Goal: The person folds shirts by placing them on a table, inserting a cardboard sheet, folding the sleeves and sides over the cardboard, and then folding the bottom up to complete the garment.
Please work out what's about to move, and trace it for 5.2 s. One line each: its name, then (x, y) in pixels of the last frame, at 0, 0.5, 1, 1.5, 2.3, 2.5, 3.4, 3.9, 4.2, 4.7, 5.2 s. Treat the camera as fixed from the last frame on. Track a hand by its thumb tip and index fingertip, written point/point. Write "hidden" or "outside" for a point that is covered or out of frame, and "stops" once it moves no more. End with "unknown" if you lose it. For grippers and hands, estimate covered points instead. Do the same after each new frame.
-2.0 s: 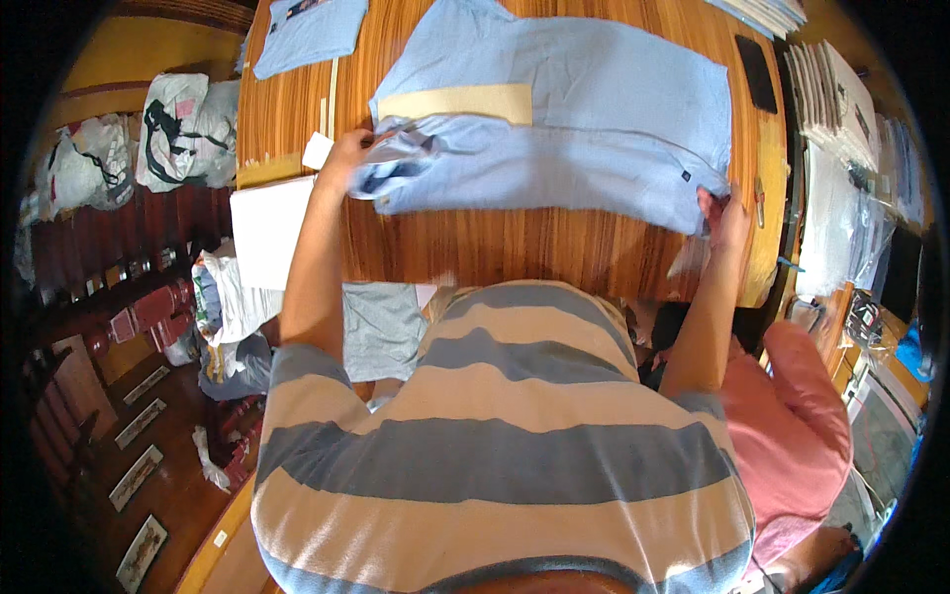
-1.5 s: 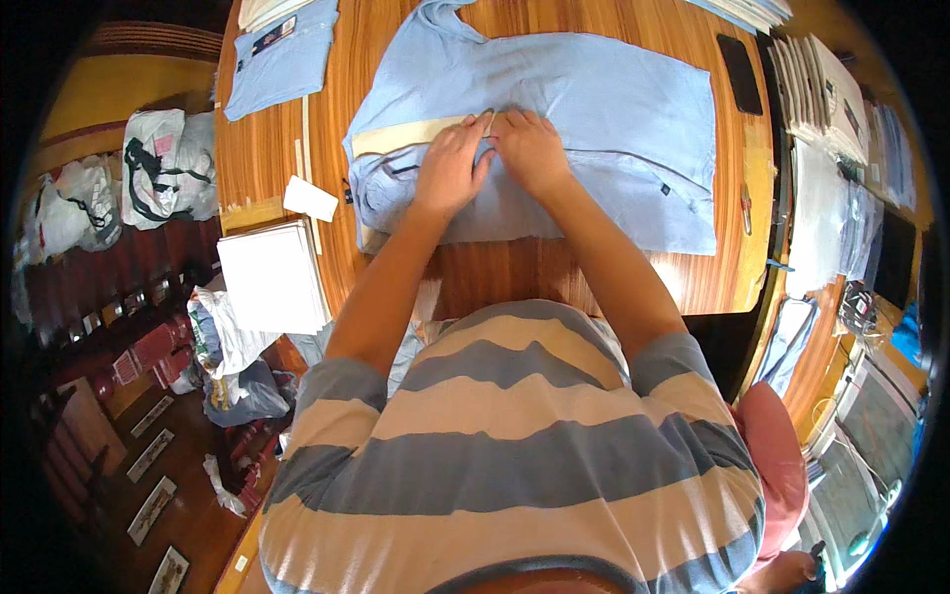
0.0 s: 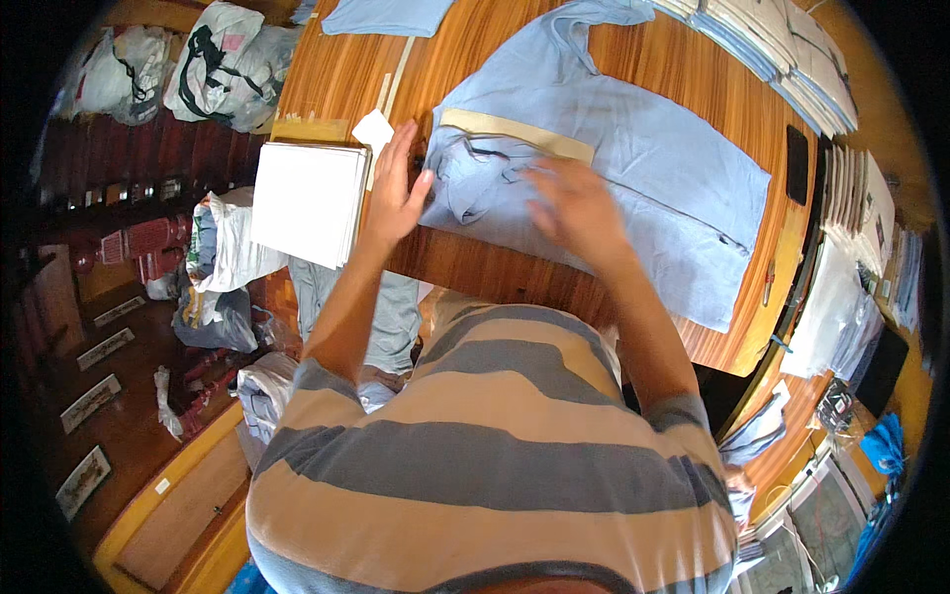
light blue shirt: (601, 171) (583, 176) (601, 186) (606, 177) (612, 194) (607, 187) (608, 214) (610, 184) (629, 195) (617, 197) (629, 197)
left hand: (451, 186)/(431, 130) (454, 206)/(440, 149) (432, 186)/(444, 146) (459, 198)/(458, 134) (435, 216)/(473, 164) (490, 225)/(508, 184) (668, 199)/(669, 181) (670, 232)/(688, 213) (625, 232)/(641, 200) (585, 243)/(608, 205) (646, 244)/(655, 225)
right hand: (543, 205)/(539, 178) (613, 83)/(614, 78) (709, 281)/(736, 271) (629, 78)/(652, 66) (698, 276)/(697, 263) (682, 268)/(683, 273) (675, 218)/(684, 215) (633, 221)/(627, 199) (625, 221)/(620, 203) (669, 282)/(672, 275) (662, 255)/(666, 243)

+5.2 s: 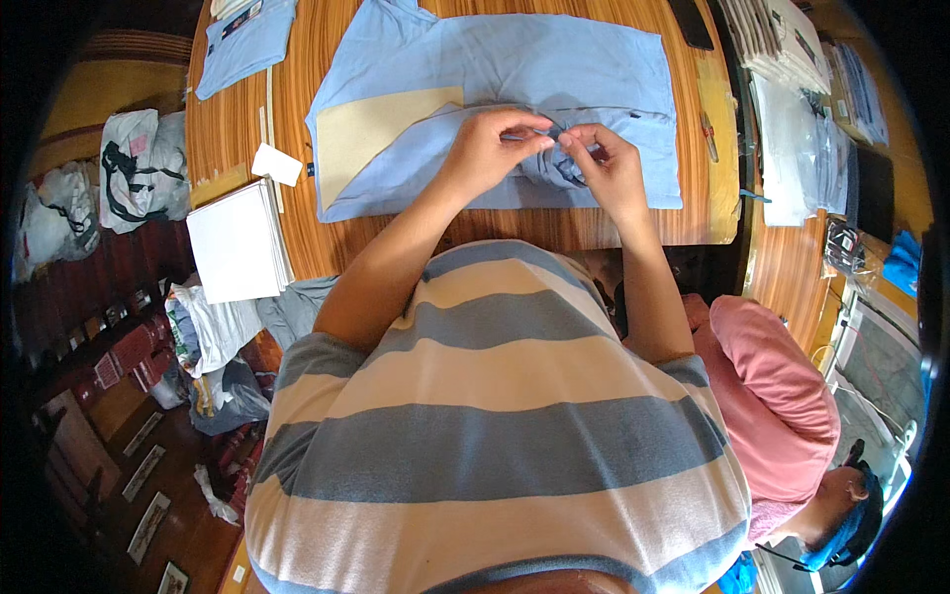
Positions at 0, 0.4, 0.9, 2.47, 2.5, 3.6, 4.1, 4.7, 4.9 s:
light blue shirt: (497, 104) (502, 120) (492, 124) (485, 117) (485, 118) (483, 114) (480, 108) stops
left hand: (541, 141)/(544, 120) (474, 175)/(472, 160) (476, 181)/(471, 170) (462, 156)/(468, 149) (462, 157)/(468, 150) (468, 152)/(460, 136) (464, 154)/(460, 138) (465, 161)/(472, 150) (472, 154)/(477, 142)
right hand: (565, 145)/(566, 133) (588, 188)/(581, 173) (589, 174)/(594, 168) (477, 159)/(476, 147) (477, 158)/(476, 146) (480, 137)/(480, 134) (475, 135)/(473, 133) (469, 136)/(468, 137) (483, 125)/(482, 124)

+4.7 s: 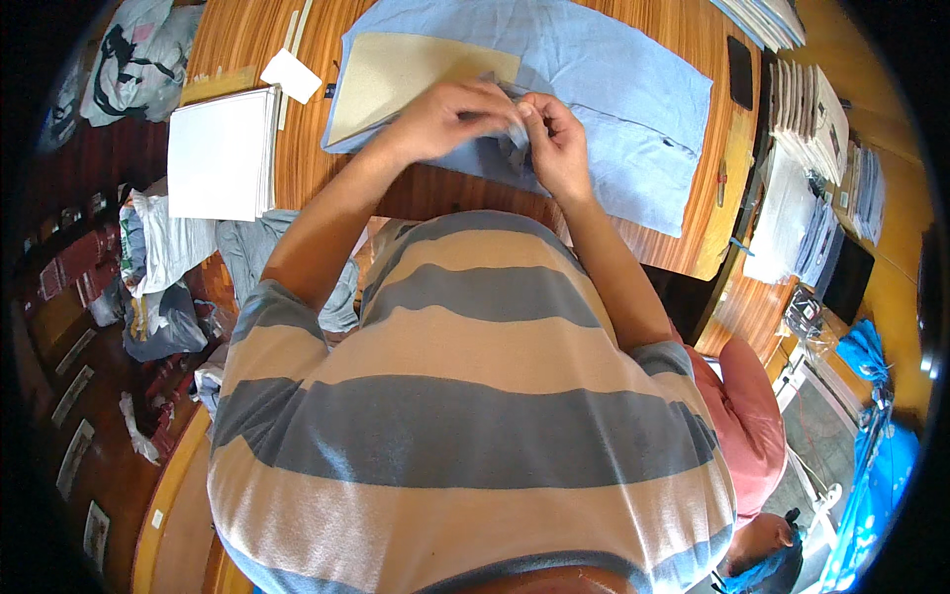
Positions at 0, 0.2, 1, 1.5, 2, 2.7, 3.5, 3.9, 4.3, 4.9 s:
light blue shirt: (534, 86) (535, 85) (529, 97) (501, 94) (508, 100) (526, 106) (525, 130) (513, 133) (491, 171) (491, 167)
left hand: (508, 131)/(519, 122) (517, 126)/(526, 116) (478, 111)/(481, 76) (367, 144)/(367, 86) (352, 128)/(362, 86) (333, 144)/(360, 93) (339, 72)/(328, 53) (386, 28)/(366, 40) (333, 152)/(329, 142) (387, 144)/(365, 85)
right hand: (518, 107)/(513, 107) (537, 102)/(532, 100) (549, 134)/(554, 123) outside (607, 65)/(597, 51) (600, 180)/(603, 153) (665, 155)/(680, 138) (679, 133)/(697, 131) (659, 224)/(663, 218) (640, 143)/(650, 145)

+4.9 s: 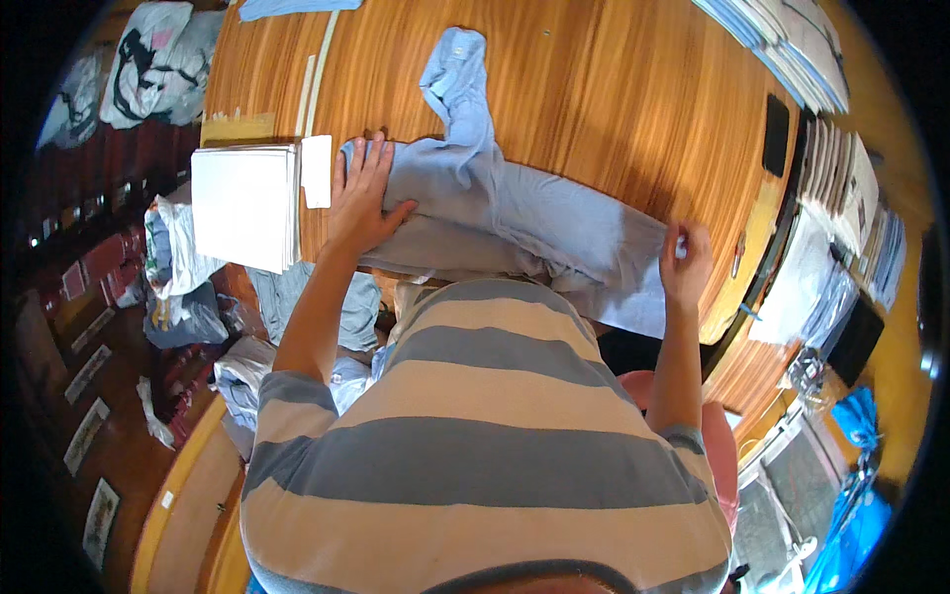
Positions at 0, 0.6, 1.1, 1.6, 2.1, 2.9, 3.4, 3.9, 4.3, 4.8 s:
light blue shirt: (512, 223) (516, 205) (514, 214) (521, 227) (527, 216) (524, 201) (531, 204) (517, 205) (510, 198) (517, 197)
right hand: (661, 219)/(671, 221) (541, 41)/(529, 23) (528, 118)/(518, 97) (598, 356)/(617, 346) (635, 260)/(638, 281) (610, 268)/(637, 243) (657, 299)/(662, 291) (644, 304)/(657, 287) (657, 252)/(684, 242) (612, 218)/(620, 214)

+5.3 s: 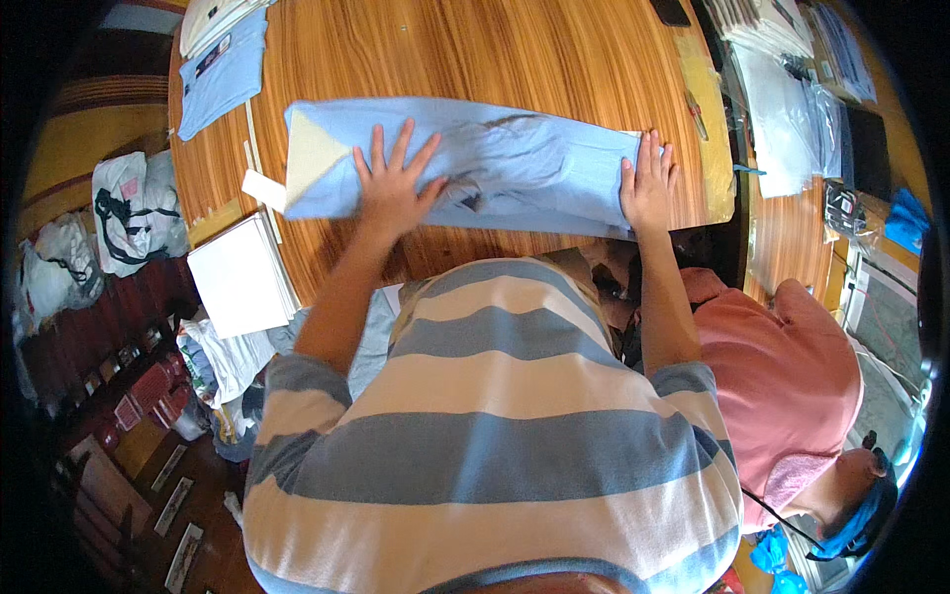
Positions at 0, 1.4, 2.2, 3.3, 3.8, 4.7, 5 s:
light blue shirt: (475, 166) (439, 119) (447, 167) (480, 92) (520, 110) (479, 165) (481, 164)
beige cardboard sheet: (312, 153) (363, 39) (388, 103) (407, 117) (518, 163) (496, 231) (495, 231)
left hand: (443, 177)/(439, 135) (424, 147)/(408, 127) (446, 234)/(461, 200) (497, 101)/(465, 81) (486, 111)/(472, 115) (441, 206)/(421, 210) (441, 216)/(430, 221)
right hand: (613, 163)/(638, 135) (486, 87)/(495, 77) (549, 200)/(537, 167) (571, 101)/(589, 93) (557, 111)/(566, 126) (539, 183)/(558, 174) (551, 195)/(558, 195)

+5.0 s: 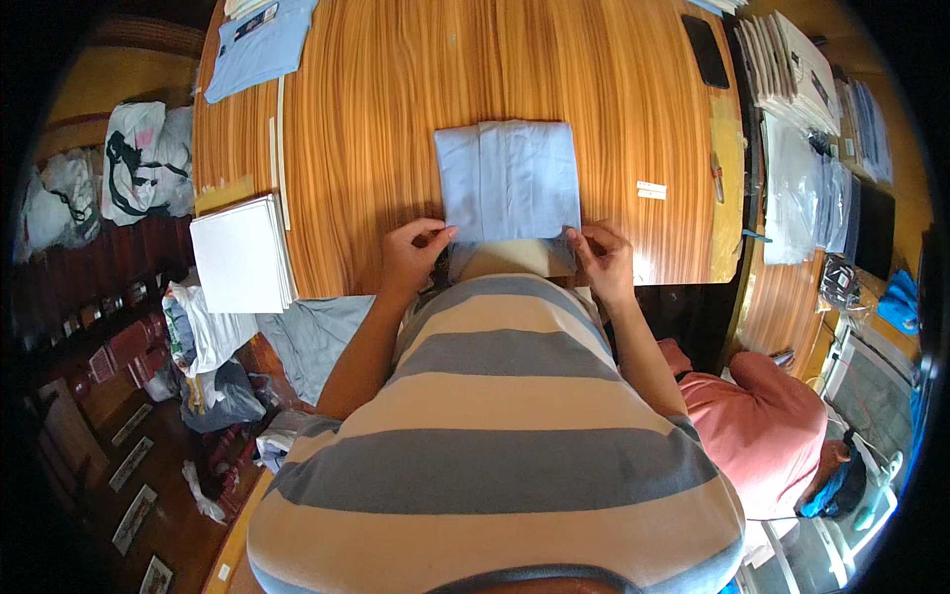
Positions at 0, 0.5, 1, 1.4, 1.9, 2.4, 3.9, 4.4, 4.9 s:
light blue shirt: (508, 190) (510, 193) (510, 201) (510, 202) (517, 204) (513, 201) (536, 179) (519, 191) (254, 49)
left hand: (457, 232)/(446, 235) (451, 246)/(445, 239) (451, 273)/(443, 269) (456, 280)/(447, 275) (468, 259)/(460, 238) (515, 265)/(525, 208) (468, 180)/(471, 168) (474, 161)/(463, 158) (217, 59)/(216, 62)
right hand: (568, 235)/(574, 235) (579, 242)/(575, 224) (576, 265)/(577, 259) (573, 273)/(580, 268) (573, 286)/(580, 283) (520, 236)/(532, 194) (600, 123)/(623, 95) (587, 208)/(599, 221) (298, 15)/(323, 15)

